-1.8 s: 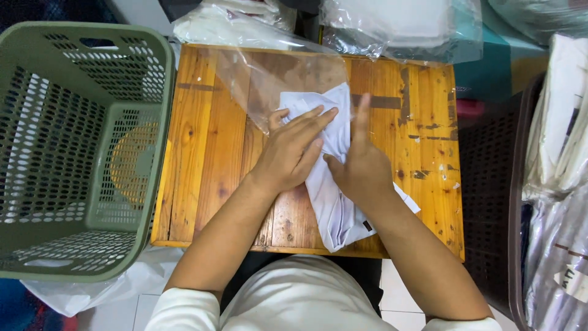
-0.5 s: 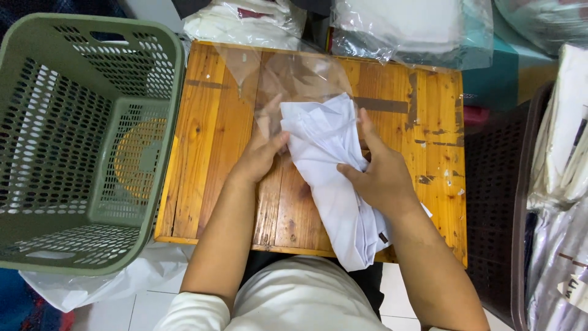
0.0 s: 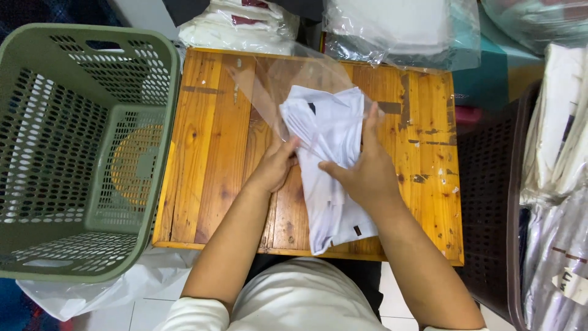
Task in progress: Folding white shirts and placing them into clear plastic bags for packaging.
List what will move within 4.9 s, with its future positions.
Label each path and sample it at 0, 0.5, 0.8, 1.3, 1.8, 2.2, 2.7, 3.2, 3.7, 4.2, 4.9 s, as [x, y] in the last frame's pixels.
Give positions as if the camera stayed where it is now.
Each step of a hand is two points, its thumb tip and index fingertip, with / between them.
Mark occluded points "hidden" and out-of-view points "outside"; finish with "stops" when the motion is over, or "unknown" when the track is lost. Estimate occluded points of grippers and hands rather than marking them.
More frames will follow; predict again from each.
folded white shirt with black tag: [331, 165] [325, 170] [317, 187] [315, 191] [319, 187] [319, 197] stops
clear plastic bag: [299, 99] [306, 105] [311, 109] [306, 108] [310, 107] [310, 109] [319, 115] [326, 126] stops
left hand: [297, 132]/[294, 114] [282, 127]/[295, 120] [272, 153]/[285, 144] [261, 166]/[278, 150] [304, 143]/[274, 122] [281, 145]/[280, 137] [281, 171]/[279, 152] [279, 204]/[274, 165] [292, 206]/[271, 160] [282, 217]/[276, 172] [274, 212]/[279, 188]
right hand: [324, 162]/[376, 100] [359, 151]/[376, 127] [360, 167]/[373, 143] [369, 140]/[364, 131] [367, 137]/[361, 138] [351, 158]/[360, 143] [358, 157]/[358, 153] [359, 178]/[361, 170] [335, 200]/[375, 143] [324, 226]/[319, 206] [373, 179]/[378, 177]

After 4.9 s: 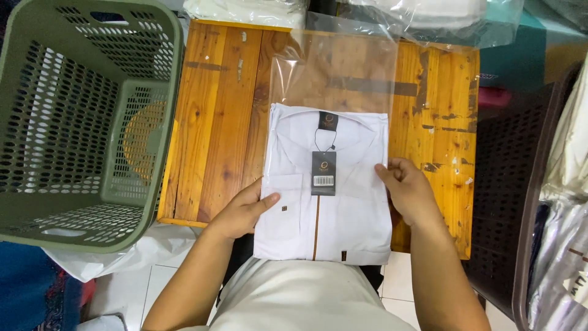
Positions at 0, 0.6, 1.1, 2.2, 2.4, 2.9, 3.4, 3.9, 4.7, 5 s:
folded white shirt with black tag: [324, 184] [316, 183] [316, 192] [316, 152] [314, 148] [307, 141] [306, 143] [306, 121] [308, 106] [310, 94]
clear plastic bag: [331, 109] [310, 109] [307, 117] [316, 120] [316, 123] [310, 122] [309, 123] [307, 115] [309, 102] [310, 94]
left hand: [275, 195]/[282, 171] [244, 148]/[266, 138] [253, 171]/[285, 168] [245, 170]/[266, 162] [251, 168]/[272, 156] [259, 209]/[243, 152] [265, 217]/[244, 158] [271, 186]/[251, 151] [286, 176]/[252, 134] [286, 161]/[261, 145]
right hand: [380, 166]/[386, 164] [374, 147]/[375, 155] [381, 177]/[360, 175] [418, 174]/[381, 154] [401, 178]/[379, 156] [340, 226]/[371, 158] [340, 223]/[350, 173] [346, 194]/[356, 172] [339, 170]/[376, 138] [346, 152]/[377, 135]

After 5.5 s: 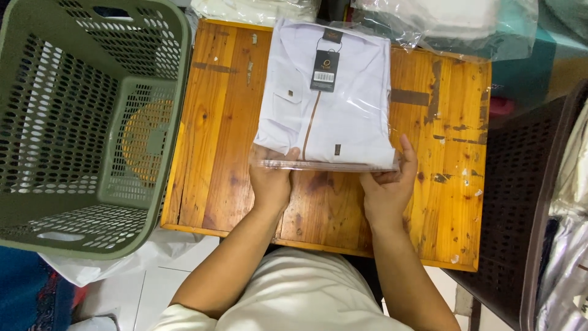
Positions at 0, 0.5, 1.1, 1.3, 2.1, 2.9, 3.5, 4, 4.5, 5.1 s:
folded white shirt with black tag: [327, 95] [331, 99] [329, 105] [326, 119] [325, 119] [324, 119] [324, 120] [326, 127] [311, 124] [248, 101]
clear plastic bag: [327, 97] [331, 101] [330, 113] [326, 128] [325, 129] [324, 128] [324, 129] [327, 137] [311, 137] [259, 115]
left hand: [301, 146]/[282, 141] [314, 151]/[291, 145] [293, 176]/[288, 164] [273, 213]/[274, 182] [321, 149]/[309, 111] [309, 130]/[295, 95] [283, 115]/[262, 87] [279, 129]/[279, 118] [260, 134]/[257, 106] [265, 105]/[261, 67]
right hand: [360, 165]/[405, 142] [365, 156]/[394, 137] [365, 160]/[384, 150] [377, 193]/[395, 179] [335, 159]/[353, 126] [339, 142]/[357, 109] [359, 129]/[373, 107] [375, 136]/[375, 138] [368, 142]/[383, 119] [330, 191]/[337, 178]

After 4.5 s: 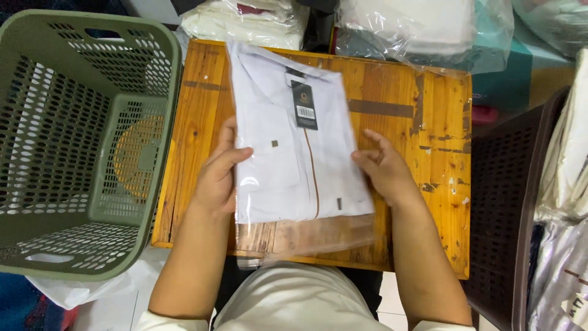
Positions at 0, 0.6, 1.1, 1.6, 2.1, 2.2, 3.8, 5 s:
folded white shirt with black tag: [299, 140] [235, 122] [296, 151] [294, 149] [296, 149] [297, 149] [332, 90] [312, 195]
clear plastic bag: [300, 152] [246, 134] [305, 152] [304, 151] [305, 148] [306, 148] [341, 81] [314, 185]
left hand: [248, 151]/[245, 123] [246, 130]/[242, 94] [329, 129]/[315, 85] [316, 188]/[305, 146] [323, 187]/[303, 146] [324, 188]/[303, 145] unknown
right hand: [355, 155]/[369, 132] [320, 204]/[327, 191] [360, 178]/[360, 179] [391, 178]/[407, 170] [383, 168]/[397, 155] [383, 163]/[399, 150] [500, 141]/[500, 139] [381, 126]/[382, 120]

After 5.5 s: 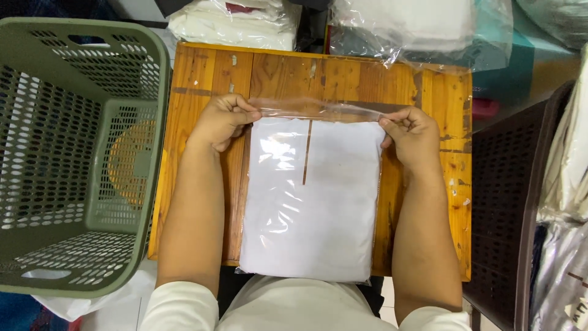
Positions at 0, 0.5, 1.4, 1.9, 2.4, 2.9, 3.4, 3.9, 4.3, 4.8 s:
thin clear adhesive backing strip: hidden hidden hidden hidden hidden hidden [327, 72] [428, 105] [476, 129] [477, 144]
left hand: [261, 116]/[255, 111] [262, 111]/[262, 97] [256, 103]/[261, 93] [257, 102]/[255, 85] [261, 100]/[258, 84] [262, 101]/[257, 82] [248, 101]/[245, 87] [239, 101]/[239, 90] [240, 95]/[238, 91] [251, 105]/[239, 97]
right hand: [383, 122]/[387, 117] [379, 123]/[396, 93] [263, 101]/[261, 96] [265, 97]/[262, 94] [266, 96]/[263, 88] [266, 92]/[267, 91] [342, 48]/[338, 49] [482, 101]/[477, 105] [509, 134]/[508, 126] [502, 114]/[509, 119]

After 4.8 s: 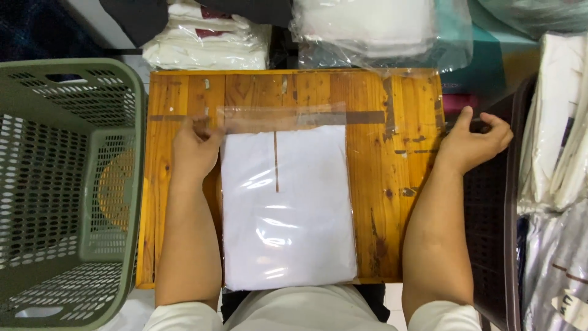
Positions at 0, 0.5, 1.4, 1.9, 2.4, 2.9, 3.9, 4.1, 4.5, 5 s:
clear plastic bag: [287, 197] [286, 199] [288, 196] [288, 195] [288, 198] [285, 204] [281, 212] stops
thin clear adhesive backing strip: [451, 142] [451, 161] stops
left hand: [221, 127]/[210, 121] [222, 132]/[221, 132] [228, 134]/[222, 126] [225, 127]/[227, 122] [222, 135]/[226, 127] [222, 127]/[225, 138] [223, 152]/[220, 142] [219, 148]/[219, 136] [217, 155]/[217, 141] [218, 155]/[217, 143]
right hand: [468, 112]/[475, 117] [405, 112]/[414, 109] [337, 128]/[341, 116] [340, 124]/[338, 110] [345, 122]/[342, 110] [344, 129]/[341, 124] [338, 147]/[332, 144] [342, 141]/[337, 137] [340, 150]/[336, 144] [339, 148]/[333, 146]

